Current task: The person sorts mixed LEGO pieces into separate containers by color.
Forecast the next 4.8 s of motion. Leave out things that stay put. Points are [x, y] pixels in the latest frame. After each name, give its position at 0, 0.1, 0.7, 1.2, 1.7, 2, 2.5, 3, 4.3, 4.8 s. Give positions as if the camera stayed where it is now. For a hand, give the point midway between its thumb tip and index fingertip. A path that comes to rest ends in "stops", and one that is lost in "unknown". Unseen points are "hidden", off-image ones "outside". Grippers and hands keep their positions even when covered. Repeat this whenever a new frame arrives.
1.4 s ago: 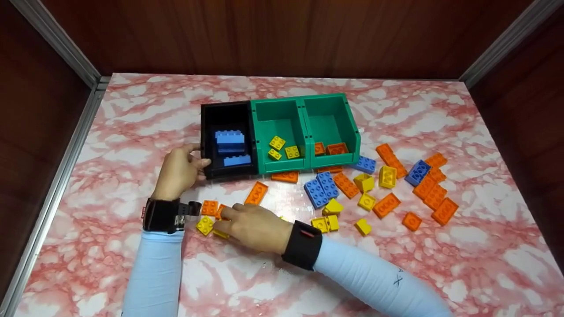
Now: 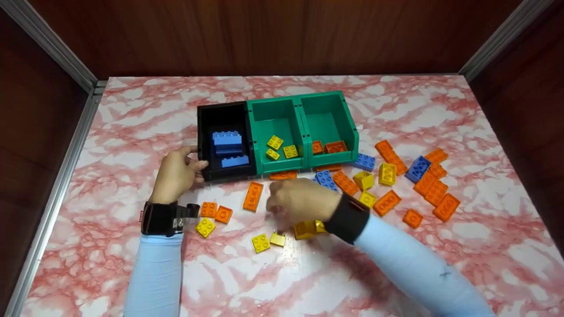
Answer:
small yellow brick: hidden hidden [293, 180] [280, 139] [275, 149] stops
long orange brick: [283, 175] [283, 175] [283, 175] [283, 175] [283, 175] [283, 175] [281, 182] [283, 198] [317, 130] [319, 132]
right hand: [279, 219] [289, 226] [295, 186] [283, 139] [285, 153] [289, 184] [292, 189] [296, 195] [322, 125] [361, 119]

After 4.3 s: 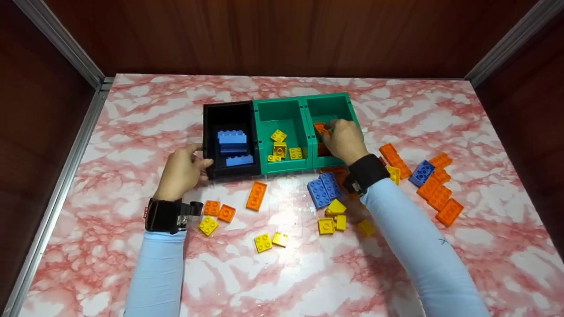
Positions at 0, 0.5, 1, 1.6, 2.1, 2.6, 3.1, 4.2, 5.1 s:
long orange brick: [429, 188] [429, 188] [429, 188] [428, 190] [433, 195] [435, 163] [367, 139] [337, 129] [337, 129]
right hand: [327, 127] [367, 122] [437, 167] [429, 189] [434, 189] [435, 158] [364, 138] [359, 118] [418, 157]

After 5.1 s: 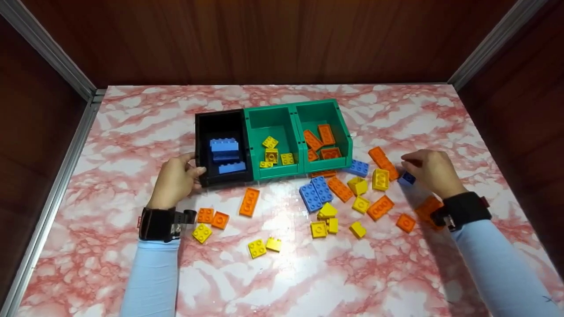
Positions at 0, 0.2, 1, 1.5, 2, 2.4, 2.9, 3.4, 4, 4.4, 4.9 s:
long orange brick: [386, 166] [387, 166] [383, 152] [330, 134] [311, 136] stops
long orange brick: [426, 163] [426, 163] [426, 163] [426, 163] [426, 163] [426, 163] [426, 163] [425, 163] [413, 156] [365, 133] [315, 144]
right hand: [405, 159] [399, 158] [391, 153] [336, 134] [317, 127] [333, 118] [421, 127] [428, 159] [414, 150] [366, 132] [317, 140]

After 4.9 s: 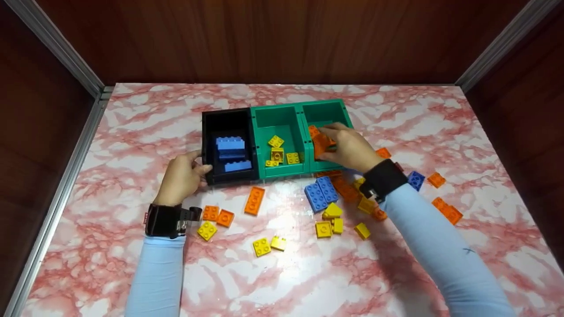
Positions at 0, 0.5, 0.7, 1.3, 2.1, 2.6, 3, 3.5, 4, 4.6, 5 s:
long orange brick: [441, 206] [441, 206] [441, 206] [441, 206] [437, 207] [384, 160] [343, 146] [333, 140] stops
right hand: [323, 140] [353, 128] [379, 136] [433, 179] [432, 200] [381, 161] [340, 148] [338, 138] [385, 142] [433, 171] [433, 176]

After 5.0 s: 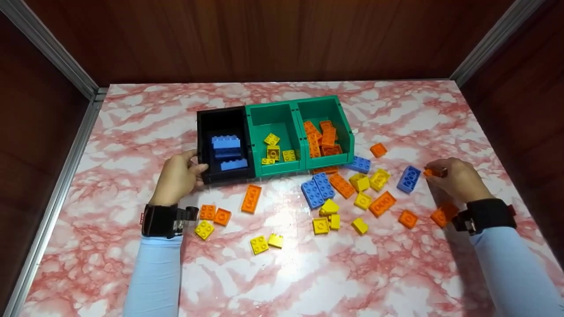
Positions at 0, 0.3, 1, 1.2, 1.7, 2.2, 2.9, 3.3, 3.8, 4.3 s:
small square orange brick: [432, 173] [424, 161] [335, 109] [326, 109] [319, 112] [312, 116] stops
long orange brick: [444, 214] [444, 214] [444, 214] [444, 214] [444, 214] [444, 214] [444, 214] [444, 213] [432, 194] [371, 141]
right hand: [429, 171] [421, 158] [333, 108] [324, 108] [319, 107] [345, 105] [437, 186] [436, 208] [427, 191] [366, 141]

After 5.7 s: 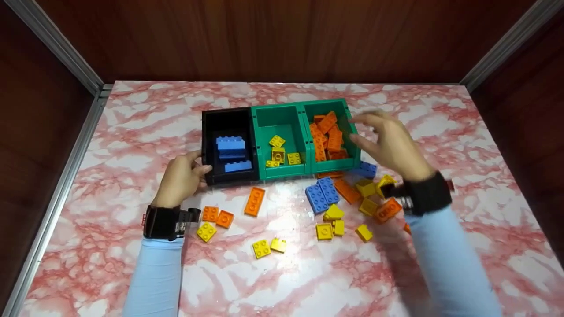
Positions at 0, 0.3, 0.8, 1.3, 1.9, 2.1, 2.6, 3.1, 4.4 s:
long orange brick: [330, 175] [330, 175] [328, 175] [349, 181] [344, 188] [344, 189] [344, 147] [335, 146] [335, 146]
right hand: [353, 128] [355, 163] [339, 175] [352, 180] [353, 188] [352, 186] [357, 149] [348, 147] [329, 213]

